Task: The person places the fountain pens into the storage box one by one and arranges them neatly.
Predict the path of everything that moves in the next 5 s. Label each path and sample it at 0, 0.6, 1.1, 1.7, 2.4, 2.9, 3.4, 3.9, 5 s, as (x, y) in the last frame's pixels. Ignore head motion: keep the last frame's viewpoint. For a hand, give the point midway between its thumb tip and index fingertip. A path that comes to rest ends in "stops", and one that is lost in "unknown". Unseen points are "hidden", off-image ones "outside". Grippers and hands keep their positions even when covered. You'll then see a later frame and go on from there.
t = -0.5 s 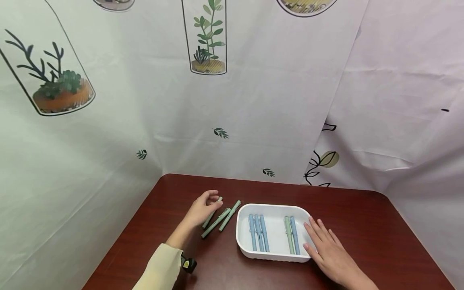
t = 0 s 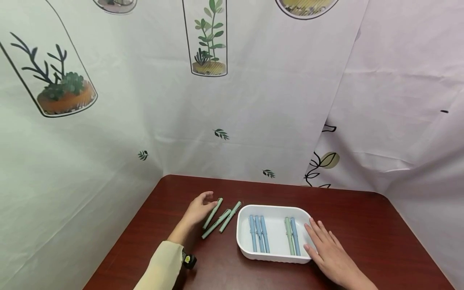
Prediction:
light green fountain pen: (213, 213) (213, 213) (213, 213) (211, 211) (208, 207) (214, 211) (223, 214) (231, 216) (251, 221)
left hand: (211, 199) (210, 203) (210, 208) (208, 212) (206, 206) (214, 212) (223, 215) (231, 217) (252, 222)

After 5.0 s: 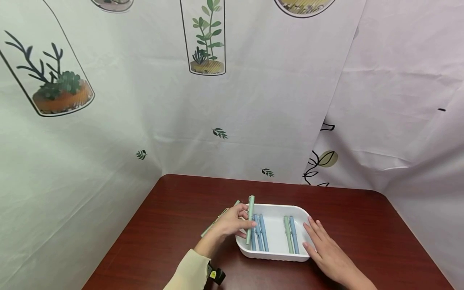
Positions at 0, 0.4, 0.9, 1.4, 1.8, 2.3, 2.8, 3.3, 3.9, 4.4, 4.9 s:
light green fountain pen: (250, 220) (257, 221) (264, 223) (272, 226) (278, 227) (280, 230) (281, 231) stops
left hand: (251, 221) (258, 223) (266, 226) (274, 227) (280, 229) (282, 233) (283, 238) (284, 241) (283, 242) (280, 229) (271, 216)

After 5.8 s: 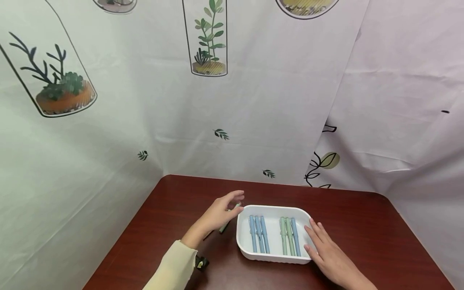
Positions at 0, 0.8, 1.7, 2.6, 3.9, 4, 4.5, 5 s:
left hand: (241, 202) (225, 202) (215, 208) (213, 217) (213, 226) (212, 226) (209, 221) (214, 218)

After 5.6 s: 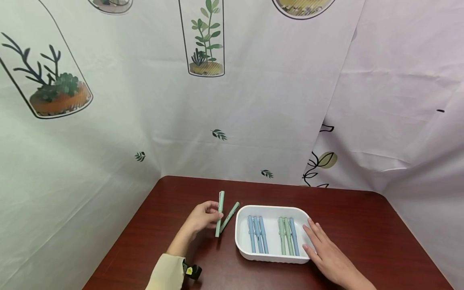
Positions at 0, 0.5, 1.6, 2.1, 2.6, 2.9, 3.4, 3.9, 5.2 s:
light green fountain pen: (220, 213) (226, 213) (249, 216) (259, 219) (264, 222) (269, 223) (273, 227) (273, 229) (277, 233)
left hand: (218, 213) (224, 211) (248, 214) (258, 219) (265, 222) (269, 223) (273, 227) (273, 230) (277, 238)

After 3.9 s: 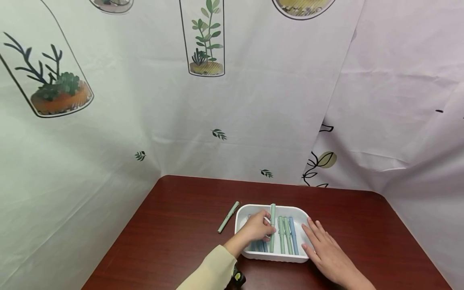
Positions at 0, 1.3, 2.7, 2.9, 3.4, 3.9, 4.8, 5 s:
left hand: (272, 229) (276, 238) (271, 235) (268, 232) (255, 216) (239, 203) (226, 204) (225, 206)

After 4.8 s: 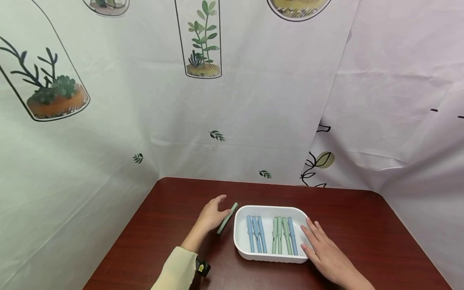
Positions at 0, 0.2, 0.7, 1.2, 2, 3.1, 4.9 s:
light green fountain pen: (228, 218) (228, 218) (228, 218) (228, 218) (227, 217) (225, 214) (230, 206)
left hand: (224, 205) (223, 207) (224, 211) (225, 217) (224, 224) (221, 219) (229, 209)

